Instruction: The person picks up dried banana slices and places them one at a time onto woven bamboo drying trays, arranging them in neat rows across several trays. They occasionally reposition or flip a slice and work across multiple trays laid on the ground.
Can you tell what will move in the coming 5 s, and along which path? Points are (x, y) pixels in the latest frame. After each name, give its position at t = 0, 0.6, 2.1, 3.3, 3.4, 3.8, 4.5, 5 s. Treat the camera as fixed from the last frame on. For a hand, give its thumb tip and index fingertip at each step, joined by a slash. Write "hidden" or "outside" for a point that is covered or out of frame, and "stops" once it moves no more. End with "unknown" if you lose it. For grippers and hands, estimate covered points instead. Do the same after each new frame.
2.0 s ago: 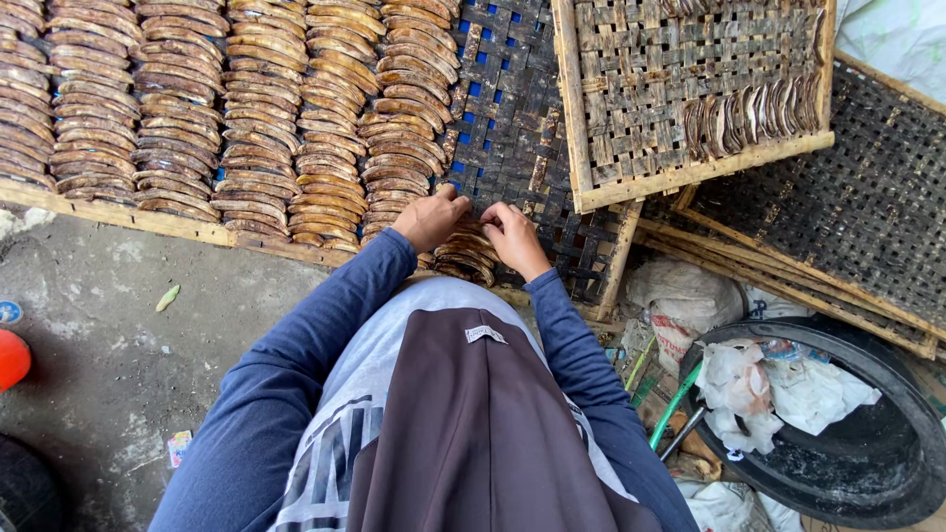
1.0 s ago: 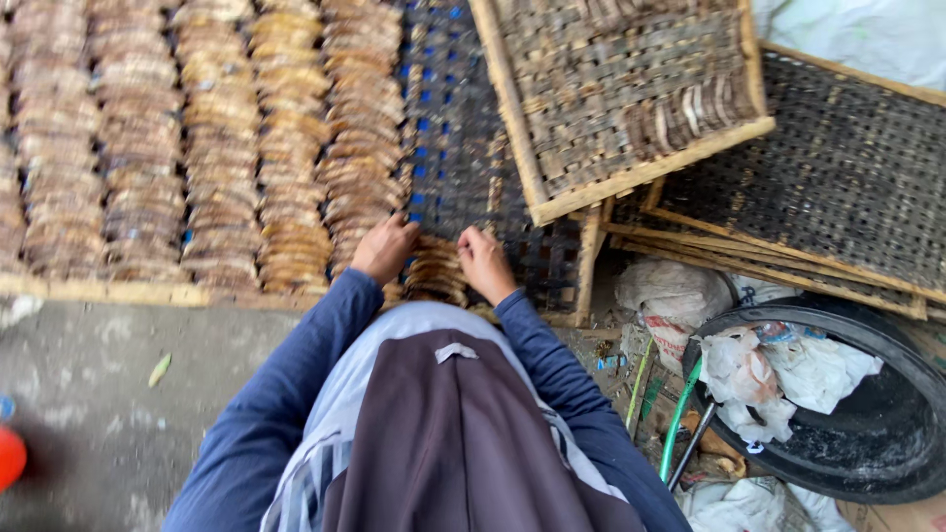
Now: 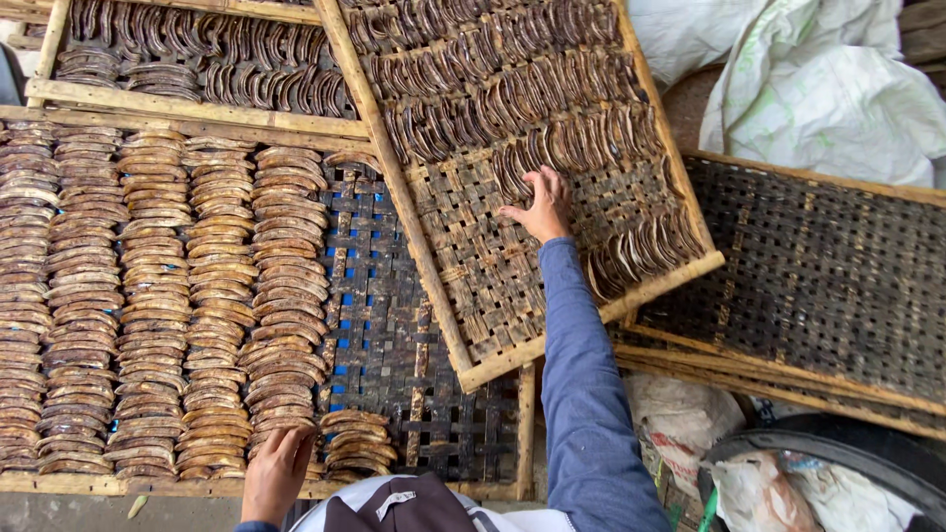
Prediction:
small stack of dried banana slices: (507, 173) (474, 171) (293, 392) (294, 380) (298, 383) (279, 395) stops
pair of dried banana slices: hidden hidden hidden hidden hidden (524, 124) (515, 149) (521, 149)
left hand: (311, 440)/(310, 429) (271, 470)/(272, 457) (369, 374)/(364, 364) (348, 353)/(353, 341) (350, 355)/(355, 346) (336, 365)/(336, 358) (280, 442)/(281, 427) (277, 448)/(278, 434)
right hand: (501, 210)/(527, 179) (510, 193)/(505, 181) (392, 365)/(387, 355) (402, 351)/(399, 336) (401, 352)/(401, 342) (400, 356)/(399, 353) (520, 183)/(531, 167) (539, 177)/(540, 162)

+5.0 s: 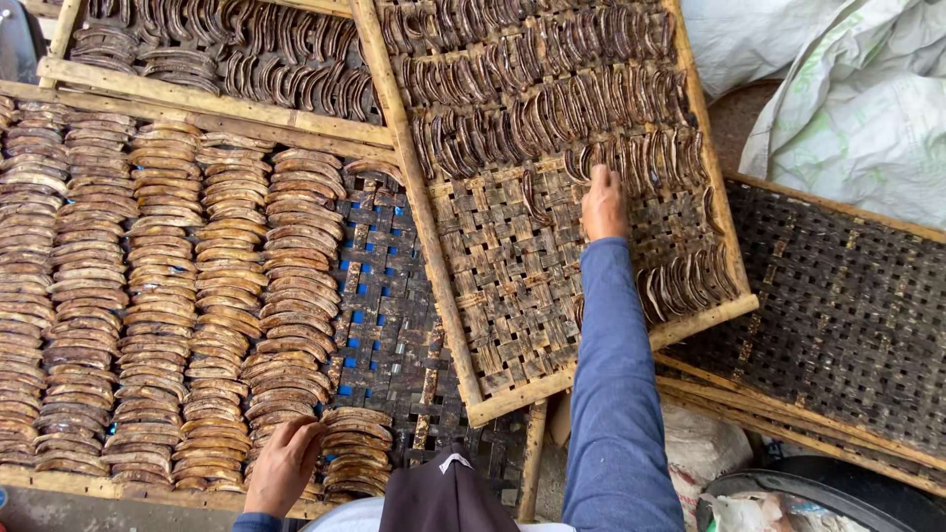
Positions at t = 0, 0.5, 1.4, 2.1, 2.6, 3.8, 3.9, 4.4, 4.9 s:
pair of dried banana slices: (585, 164) (593, 162) (485, 226) (387, 372) (383, 368) (370, 395) stops
thin dried banana slice: (529, 194) (529, 194) (529, 194) (529, 194) (529, 194) (529, 194) (529, 194) (567, 196) (348, 357)
left hand: (321, 439)/(323, 426) (304, 444)/(304, 429) (327, 401)/(324, 391) (382, 382)/(386, 368) (373, 371)/(381, 357) (358, 404)/(363, 379) (354, 408)/(356, 385) (331, 414)/(333, 398) (330, 362)/(333, 351)
right hand: (594, 190)/(597, 175) (592, 182)/(606, 163) (531, 239)/(524, 228) (439, 367)/(443, 345) (432, 369)/(437, 342) (476, 343)/(476, 335) (515, 271)/(518, 265) (574, 189)/(577, 192) (412, 336)/(407, 335)

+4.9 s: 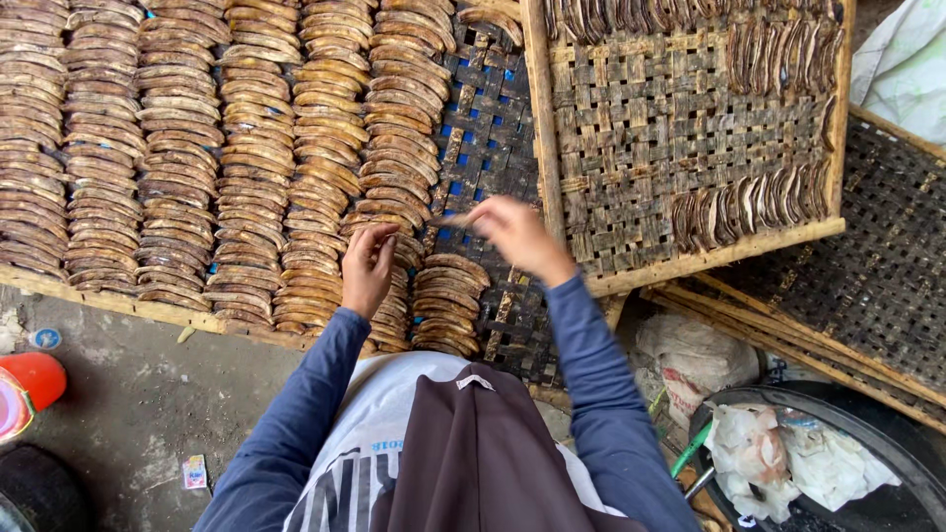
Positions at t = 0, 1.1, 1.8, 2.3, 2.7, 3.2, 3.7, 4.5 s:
thin dried banana slice: (455, 222) (477, 268) (477, 268) (477, 268) (477, 268) (477, 268) hidden hidden
handful of dried banana slices: (743, 58) (743, 58) (698, 77) (720, 73) (737, 64) (646, 118) (456, 248) (473, 202)
left hand: (392, 239)/(395, 229) (405, 272)/(404, 260) (361, 302)/(360, 288) (368, 302)/(366, 289) (377, 299)/(376, 283) (407, 276)/(407, 262) (462, 249)/(463, 234) (475, 202)/(474, 173)
right hand: (480, 222)/(474, 221) (649, 141)/(671, 131) (687, 113)/(695, 102) (707, 114)/(705, 102) (735, 99)/(741, 88) (663, 135)/(673, 124) (478, 240)/(480, 223) (494, 199)/(497, 195)

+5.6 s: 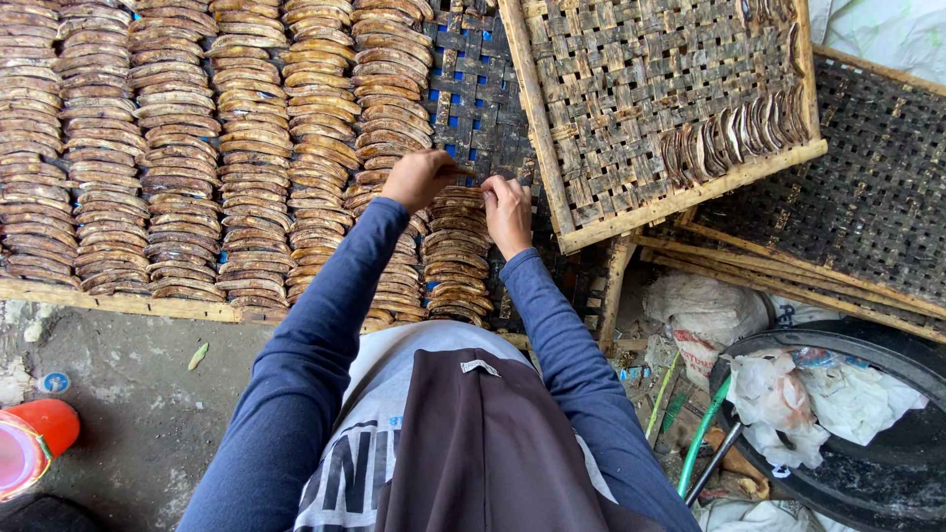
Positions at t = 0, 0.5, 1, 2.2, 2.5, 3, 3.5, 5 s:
handful of dried banana slices: (458, 173) (469, 166) (450, 156) (382, 216) (392, 224) (434, 244) (473, 221) (604, 182)
small bunch of dried banana slices: hidden hidden hidden (683, 152) (683, 152) (683, 152) (683, 152) (640, 162)
left hand: (459, 173)/(456, 162) (466, 172)/(465, 169) (449, 183)/(450, 152) (369, 227)/(370, 220) (391, 227)/(400, 228) (424, 247)/(432, 245) (446, 216)/(453, 199) (399, 294)/(401, 280)
right hand: (487, 189)/(486, 186) (478, 172)/(480, 152) (485, 180)/(487, 169) (419, 206)/(410, 203) (408, 208)/(412, 204) (445, 241)/(452, 232) (502, 216)/(508, 208) (624, 184)/(639, 170)

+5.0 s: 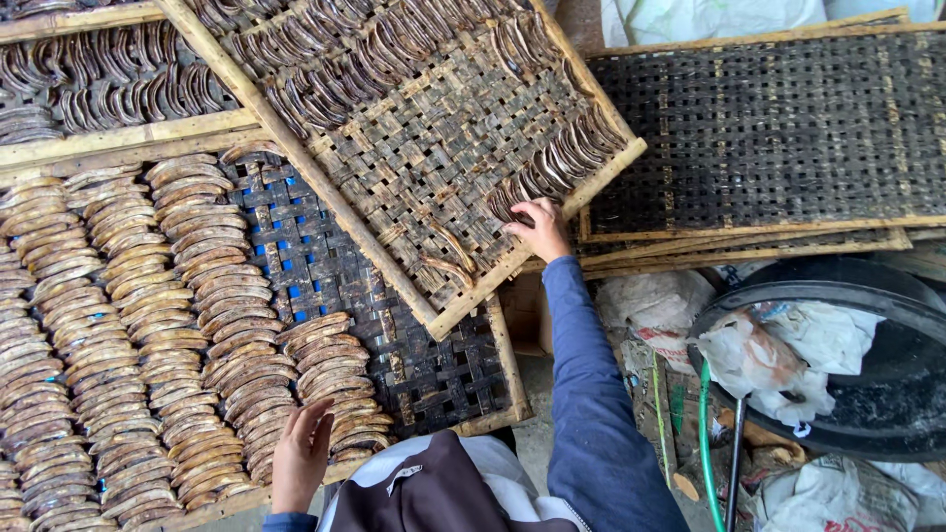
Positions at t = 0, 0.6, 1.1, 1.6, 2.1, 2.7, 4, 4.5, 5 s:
small bunch of dried banana slices: (506, 205) (520, 192) (519, 200) (522, 194) (468, 227) (426, 309) (444, 243) stops
curved dried banana slice: hidden hidden hidden hidden hidden (526, 187) (520, 190) (459, 260) (440, 255)
left hand: (329, 417)/(327, 402) (338, 412)/(338, 395) (332, 419)/(333, 401) (337, 419)/(339, 400) (394, 333)/(406, 325) (410, 305)/(413, 289) (332, 384)/(330, 369) (334, 387)/(332, 376) (370, 247)/(332, 217)
right hand: (509, 224)/(516, 208) (528, 197)/(533, 187) (527, 206)/(533, 197) (533, 199)/(536, 183) (478, 234)/(478, 224) (449, 302)/(439, 292) (520, 196)/(523, 196) (461, 252)/(456, 250) (478, 215)/(474, 215)

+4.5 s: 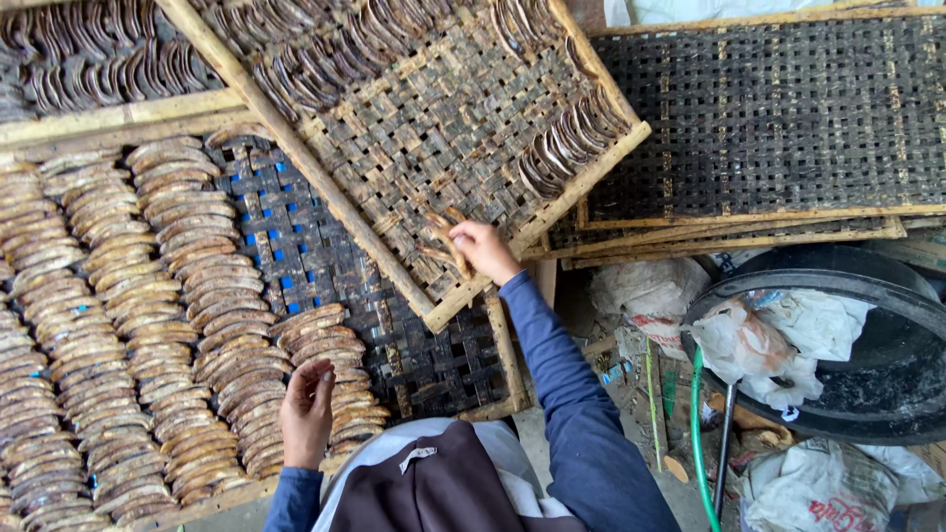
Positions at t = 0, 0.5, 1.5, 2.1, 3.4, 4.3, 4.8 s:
curved dried banana slice: (457, 248) (438, 244) (438, 244) (438, 244) (438, 244) hidden hidden
clump of dried banana slices: hidden outside (448, 4) (438, 3) (376, 98) (442, 244) (454, 235)
left hand: (330, 376)/(328, 364) (365, 234)/(326, 202) (356, 263)/(306, 231) (364, 266)/(314, 234) (362, 234)/(319, 202) (454, 263)/(453, 250) (437, 286)/(446, 278)
right hand: (457, 239)/(452, 236) (476, 201)/(471, 200) (427, 17)/outside (419, 11)/outside (414, 128)/(415, 126) (448, 261)/(445, 243) (466, 242)/(469, 239)

